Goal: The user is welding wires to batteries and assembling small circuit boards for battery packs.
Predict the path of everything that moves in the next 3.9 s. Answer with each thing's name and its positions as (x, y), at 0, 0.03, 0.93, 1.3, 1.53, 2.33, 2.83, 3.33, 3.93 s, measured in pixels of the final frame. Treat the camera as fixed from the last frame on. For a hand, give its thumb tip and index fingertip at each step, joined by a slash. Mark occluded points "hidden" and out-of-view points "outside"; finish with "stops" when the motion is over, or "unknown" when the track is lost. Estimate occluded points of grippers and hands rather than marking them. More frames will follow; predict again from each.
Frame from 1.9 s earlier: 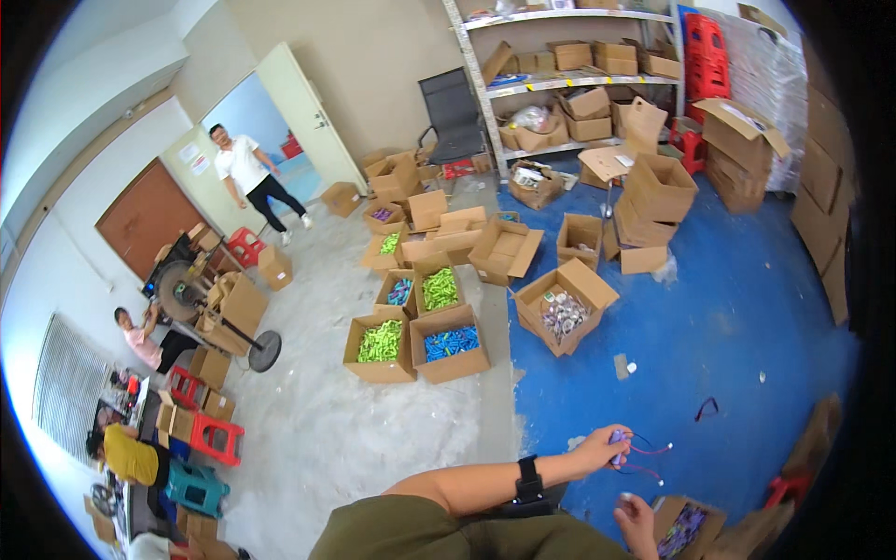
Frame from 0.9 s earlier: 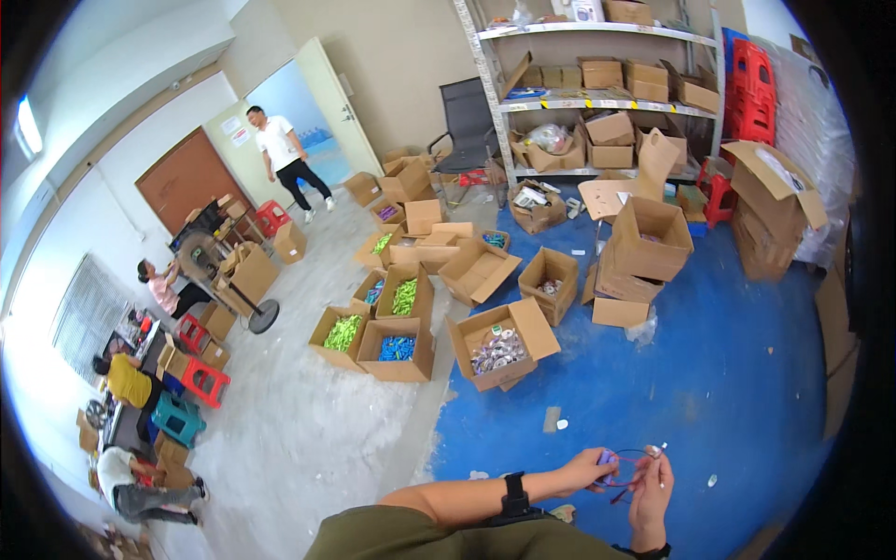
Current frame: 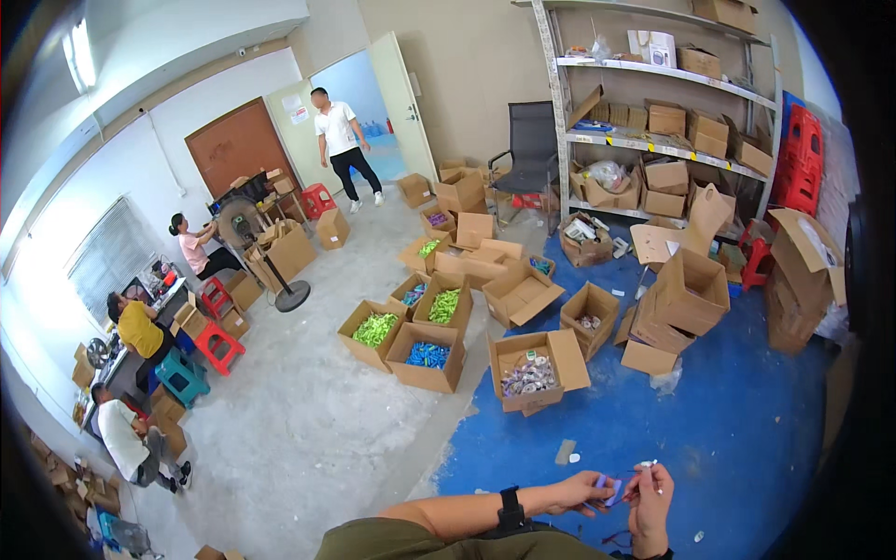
purple battery with wires: (615, 491) (614, 491) (592, 481) (574, 480) (564, 476) (570, 491) (572, 488) (568, 482) (564, 481)
purple battery with wires: (601, 482) (600, 481) (584, 472) (566, 468) (557, 462) (568, 477) (569, 473) (562, 468) (561, 468)
left hand: (614, 489)/(617, 491) (613, 489)/(617, 490) (595, 478)/(595, 479) (579, 476)/(583, 476) (571, 469)/(574, 470) (578, 482)/(576, 489) (578, 480)/(576, 487) (574, 474)/(577, 479) (571, 473)/(574, 479)
right hand: (649, 468)/(641, 472) (648, 468)/(640, 472) (623, 462)/(612, 470) (606, 463)/(597, 467) (587, 473)/(587, 466) (606, 483)/(597, 482) (605, 484)/(600, 480) (592, 483)/(595, 474) (598, 479)/(594, 476)

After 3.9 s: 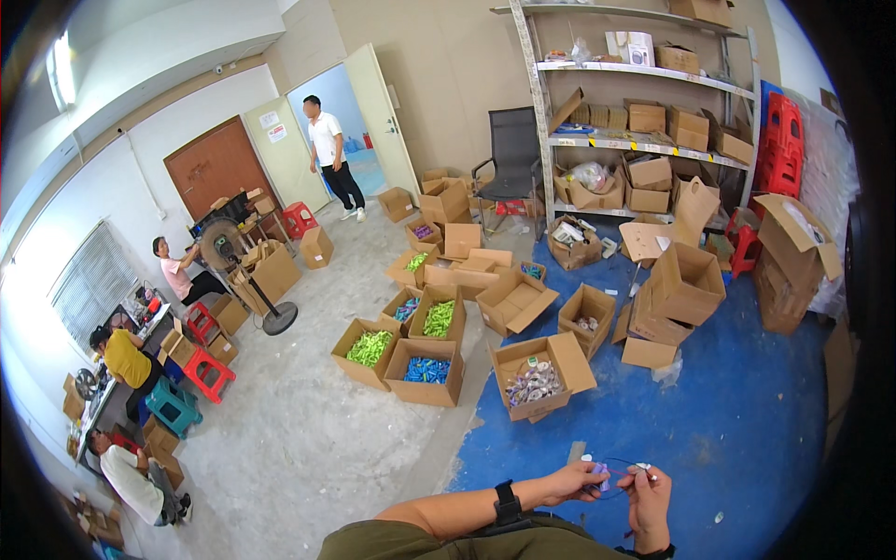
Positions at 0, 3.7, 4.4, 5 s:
purple battery with wires: (603, 482) hidden outside (717, 558)
purple battery with wires: (598, 469) hidden outside (717, 559)

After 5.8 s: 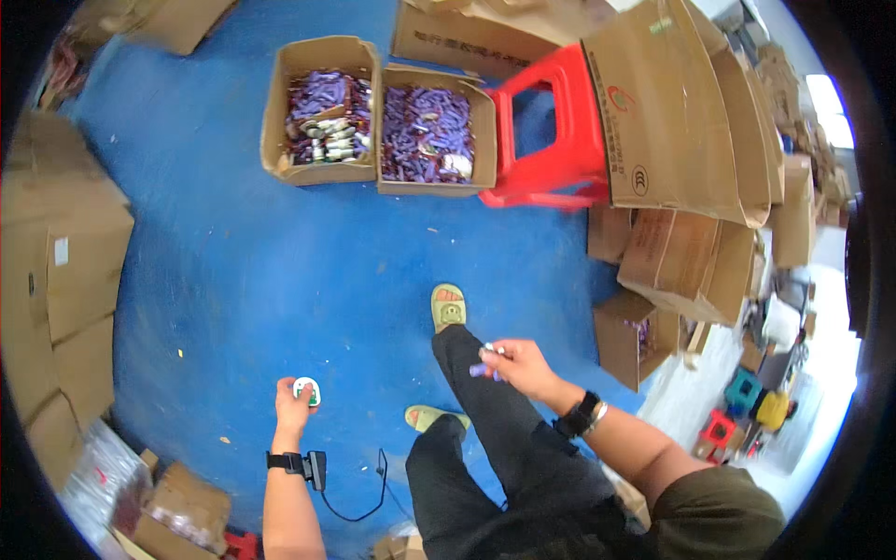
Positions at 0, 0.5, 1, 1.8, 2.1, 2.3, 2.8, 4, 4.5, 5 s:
purple battery with wires: (479, 370) (501, 284) (420, 292) (413, 244) (410, 225) (418, 234) (433, 250) (470, 244) stops
purple battery with wires: hidden hidden hidden hidden hidden hidden (391, 213) (396, 255) (396, 200) (397, 151)
white cap with green circuit board and black face: (307, 392) (360, 279) (371, 241) (371, 230) stops
white cap with green circuit board: hidden (354, 161) (354, 161) (354, 161) (354, 161) (354, 161) (354, 161) (354, 161) (343, 146) (331, 129)
left hand: (309, 385)/(299, 376) (363, 277)/(356, 264) (370, 239)/(368, 231) (393, 224)/(398, 216) (398, 220)/(402, 217) (404, 223)/(407, 219) (387, 231)/(386, 232) (343, 148)/(344, 147) (354, 171)/(355, 172) (336, 129)/(339, 122)
right hand: (485, 354)/(486, 364) (502, 281)/(499, 287) (431, 285)/(428, 289) (404, 217)/(401, 223) (407, 220)/(400, 224) (407, 227)/(403, 230) (447, 239)/(441, 245) (408, 246)/(407, 248) (381, 189)/(382, 190) (400, 139)/(400, 140)

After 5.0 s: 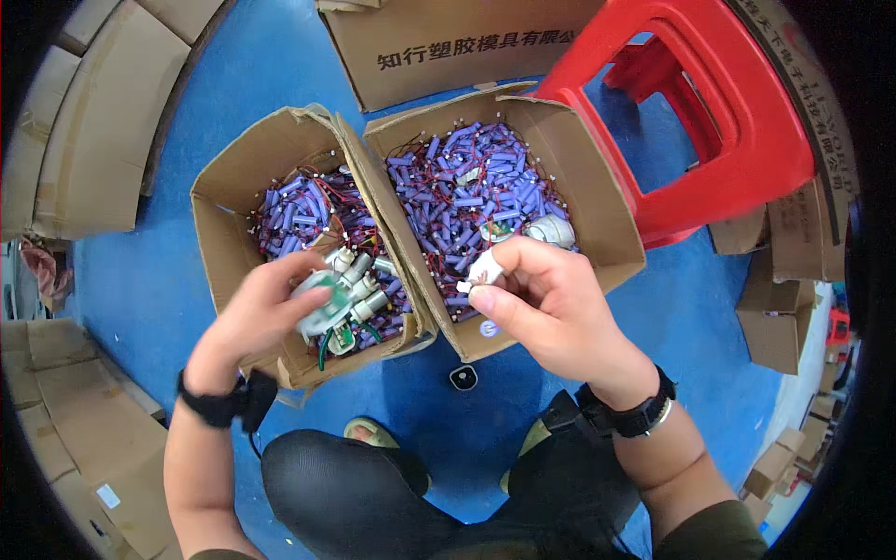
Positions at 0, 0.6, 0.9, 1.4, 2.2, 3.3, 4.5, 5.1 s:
purple battery with wires: (489, 329) (581, 394) hidden hidden hidden hidden hidden (552, 368)
white cap with green circuit board: (322, 301) (490, 337) (514, 321) (509, 321) (507, 332) (525, 317) (530, 312) (527, 308)
left hand: (331, 300)/(330, 279) (475, 337)/(471, 308) (491, 330)/(492, 295) (481, 340)/(492, 308) (488, 375)/(485, 311) (506, 343)/(515, 306) (511, 336)/(519, 302) (522, 325)/(530, 303)
right hand: (480, 296)/(479, 296) (568, 360)/(566, 352) (544, 361)/(550, 347) (527, 364)/(542, 358) (530, 375)/(547, 370) (546, 363)/(556, 354) (546, 353)/(563, 349) (546, 338)/(554, 327)

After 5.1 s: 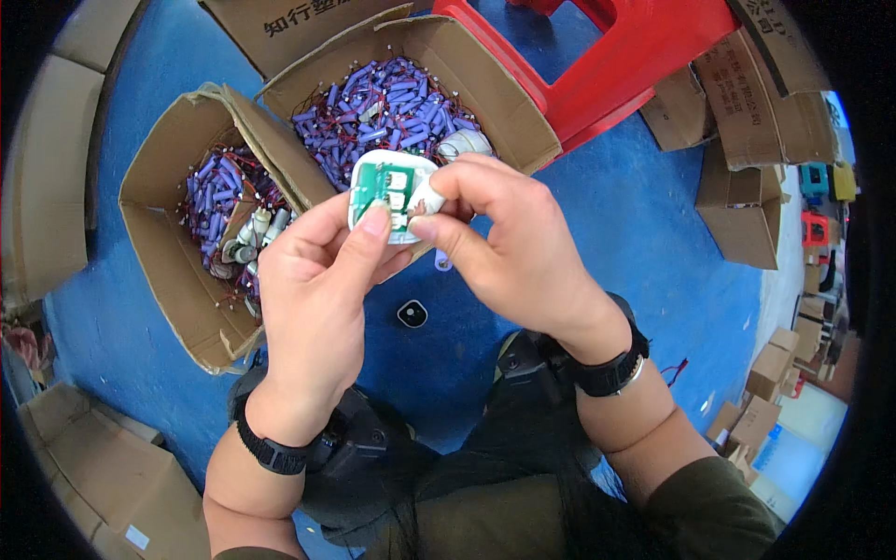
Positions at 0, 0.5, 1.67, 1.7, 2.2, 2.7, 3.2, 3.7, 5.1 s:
purple battery with wires: (442, 259) (438, 256) hidden hidden hidden hidden (584, 241) (591, 235) (590, 243)
white cap with green circuit board: (393, 196) (405, 191) (398, 214) (396, 214) (390, 223) (381, 219) (293, 196) (277, 234) (170, 275)
left hand: (376, 208)/(394, 190) (392, 198)/(411, 187) (374, 239)/(393, 204) (373, 237)/(393, 204) (354, 239)/(383, 219) (333, 231)/(366, 211) (235, 212)/(269, 187) (243, 243)/(260, 223) (119, 309)/(141, 252)
right hand: (427, 226)/(431, 211) (438, 218)/(442, 204) (435, 264)/(437, 245) (436, 264)/(437, 246) (426, 274)/(426, 256) (435, 253)/(436, 242) (651, 208)/(652, 197) (609, 220)/(613, 219) (441, 132)/(438, 125)

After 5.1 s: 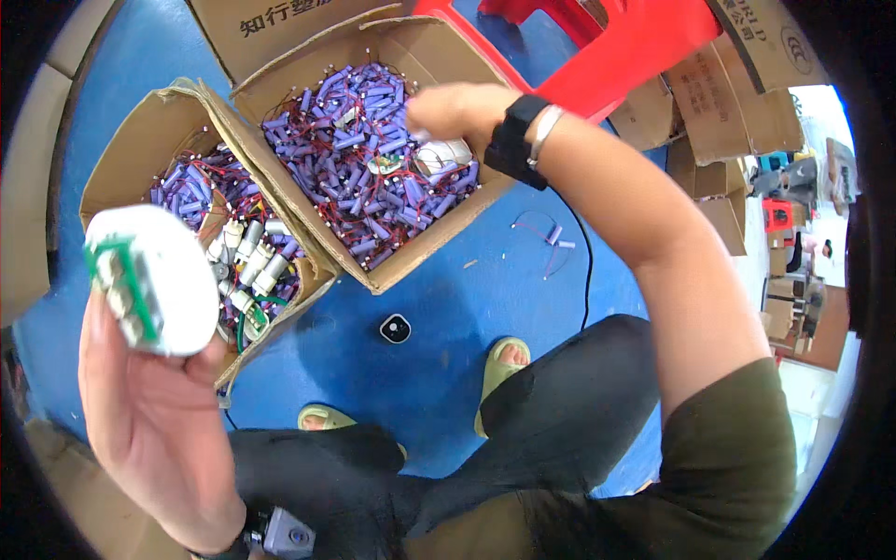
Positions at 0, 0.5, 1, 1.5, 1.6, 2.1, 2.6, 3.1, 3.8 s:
white cap with green circuit board: (151, 280) (124, 363) (193, 287) (268, 279) (292, 262) (316, 240) (325, 165) (348, 130) (382, 131)
purple battery with wires: hidden hidden (372, 118) (466, 203) (482, 218) (484, 209) (513, 260) (566, 366) hidden
left hand: (86, 324)/(114, 249) (87, 400)/(86, 309) (125, 318)/(161, 249) (187, 291)/(229, 257) (208, 273)/(252, 240) (238, 238)/(275, 219) (283, 156)/(313, 129) (297, 111)/(349, 112) (333, 110)/(371, 111)
right hand: (431, 136)/(427, 130) (466, 149)/(453, 147) (480, 165)/(459, 144) (473, 167)/(460, 167) (486, 168)/(472, 168) (481, 163)/(465, 165) (672, 41)/(651, 23) (482, 323)/(455, 290) (408, 176)/(404, 173)

